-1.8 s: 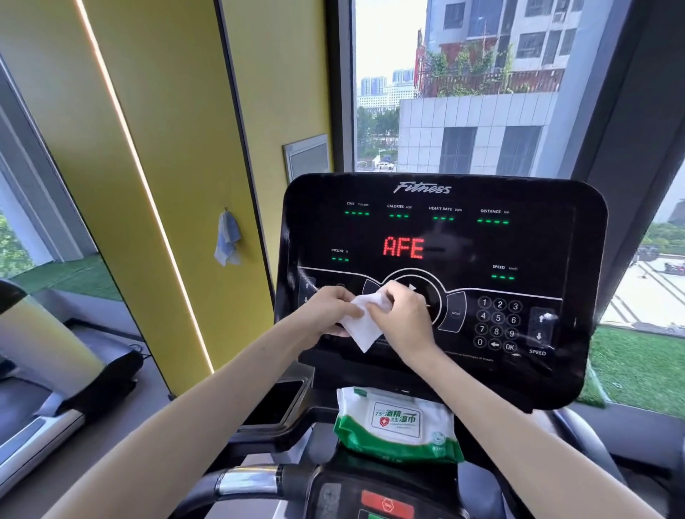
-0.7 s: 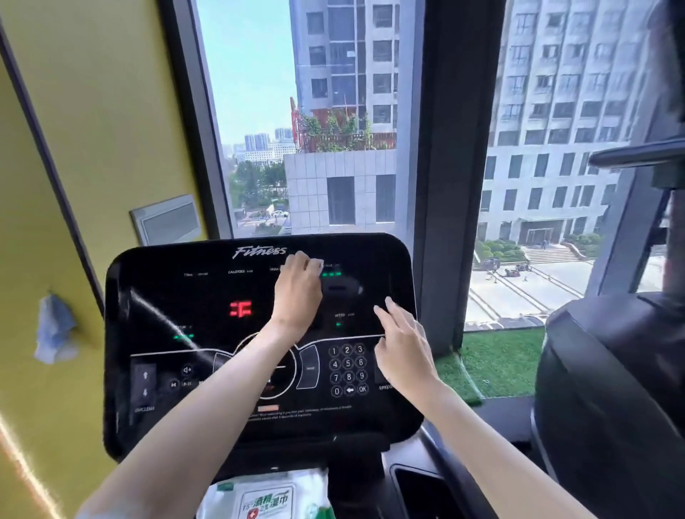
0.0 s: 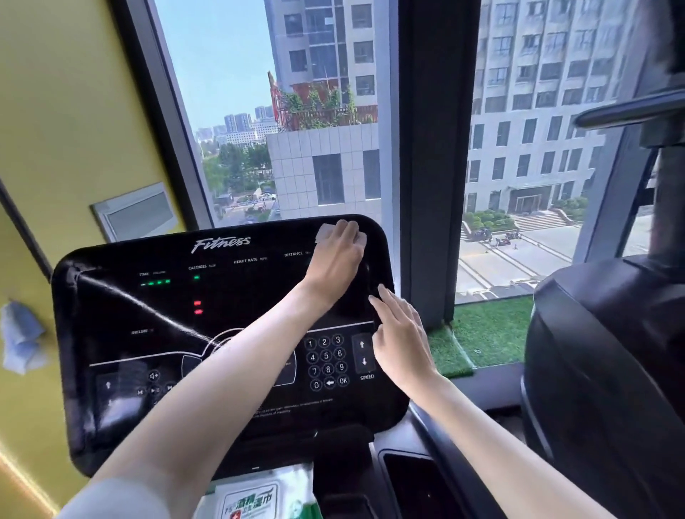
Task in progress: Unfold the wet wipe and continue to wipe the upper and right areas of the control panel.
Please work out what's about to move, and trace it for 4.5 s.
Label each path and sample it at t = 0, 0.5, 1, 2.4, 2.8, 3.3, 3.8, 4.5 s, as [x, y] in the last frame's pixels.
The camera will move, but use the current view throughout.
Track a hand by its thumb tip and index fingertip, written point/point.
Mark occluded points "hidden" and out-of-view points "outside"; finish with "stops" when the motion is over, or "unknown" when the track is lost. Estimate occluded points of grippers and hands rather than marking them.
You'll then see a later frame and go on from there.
white wet wipe: [336, 232] [339, 257] [351, 308] [360, 351] [365, 386] [274, 421] [149, 446] [58, 426]
left hand: [338, 261]/[350, 255] [350, 287]/[357, 287] [361, 339]/[365, 337] [361, 366]/[371, 371] [358, 406]/[375, 403] [254, 427]/[279, 423] [121, 453]/[156, 448] [52, 461]/[48, 468]
right hand: [384, 330]/[373, 297] [384, 350]/[380, 314] [389, 384]/[385, 354] [395, 437]/[385, 426] [389, 441]/[380, 420] [309, 455]/[298, 427] [185, 482]/[179, 433] [169, 469]/[146, 426]

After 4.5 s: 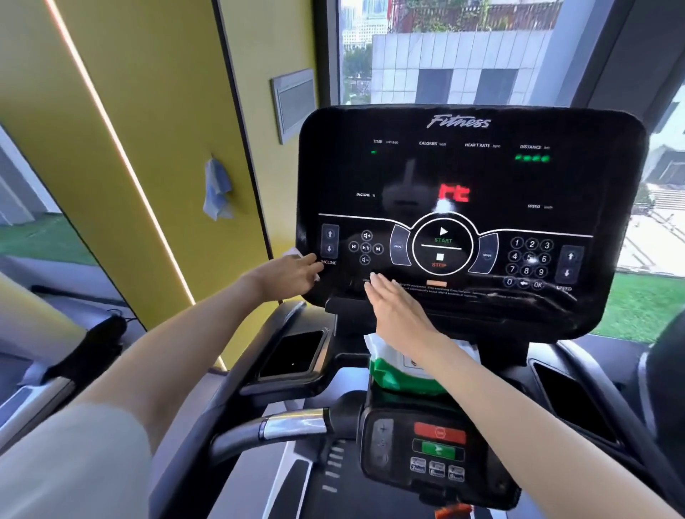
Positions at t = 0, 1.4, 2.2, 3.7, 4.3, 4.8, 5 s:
white wet wipe: [294, 255] [319, 160] [288, 269] [425, 164] [450, 156] [503, 289] [465, 206]
left hand: [290, 279]/[288, 282] [308, 167]/[320, 163] [276, 274]/[289, 272] [425, 174]/[425, 167] [453, 167]/[454, 157] [491, 279]/[508, 287] [454, 213]/[465, 209]
right hand: [385, 308]/[367, 271] [386, 240]/[369, 203] [371, 302]/[357, 275] [486, 266]/[489, 233] [522, 261]/[523, 240] [548, 293]/[543, 279] [531, 310]/[523, 297]

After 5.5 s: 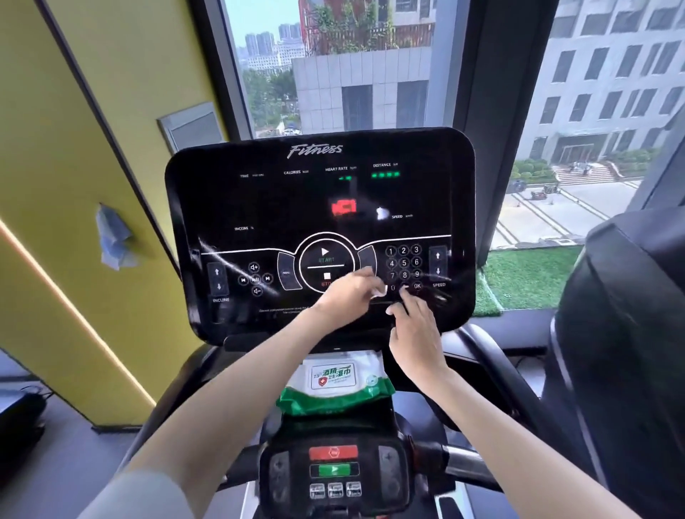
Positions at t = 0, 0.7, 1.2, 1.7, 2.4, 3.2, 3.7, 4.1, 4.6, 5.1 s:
white wet wipe: [379, 290] [290, 241] [398, 290] [322, 277] [217, 235] [190, 217] [328, 222] [267, 218] [316, 191] [436, 285]
left hand: [359, 293]/[378, 293] [288, 252]/[293, 243] [375, 301]/[394, 296] [313, 309]/[321, 312] [210, 235]/[219, 232] [186, 213]/[186, 220] [314, 242]/[328, 228] [263, 240]/[268, 219] [318, 201]/[329, 195] [419, 283]/[439, 285]
right hand: [402, 333]/[393, 314] [398, 324]/[390, 299] [411, 336]/[404, 313] [364, 332]/[356, 312] [328, 325]/[317, 314] [345, 309]/[333, 293] [361, 306]/[352, 288] [379, 311]/[370, 292] [420, 315]/[407, 289] [454, 340]/[447, 312]

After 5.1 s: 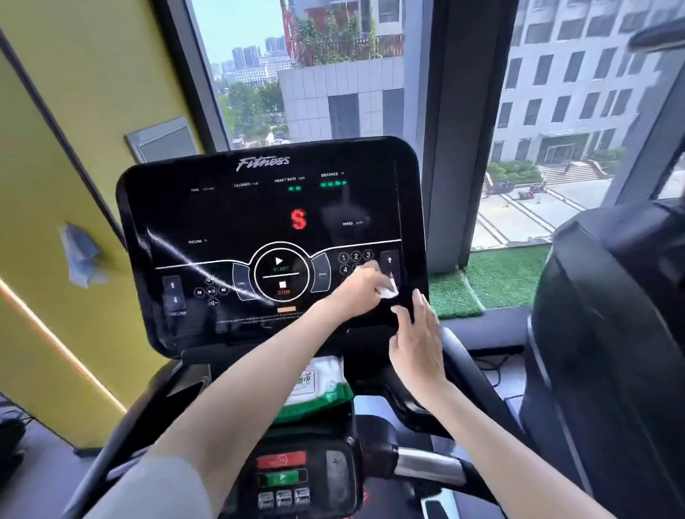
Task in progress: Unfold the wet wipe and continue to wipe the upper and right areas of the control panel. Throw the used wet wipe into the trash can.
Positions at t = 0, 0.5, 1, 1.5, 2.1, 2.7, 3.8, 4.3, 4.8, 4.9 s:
white wet wipe: [387, 289] [355, 310] [369, 292] [335, 211] [377, 274] [416, 300] [379, 338] outside hidden hidden
left hand: [370, 288]/[391, 289] [344, 315]/[356, 312] [364, 293]/[366, 289] [322, 221]/[330, 213] [378, 275]/[378, 275] [415, 297]/[408, 302] [375, 344]/[379, 325] outside unknown
right hand: [407, 342]/[400, 314] [365, 320]/[379, 300] [365, 294]/[368, 301] [395, 292]/[388, 283] [441, 321]/[428, 307] [466, 335]/[455, 326] [392, 352]/[394, 352] outside unknown

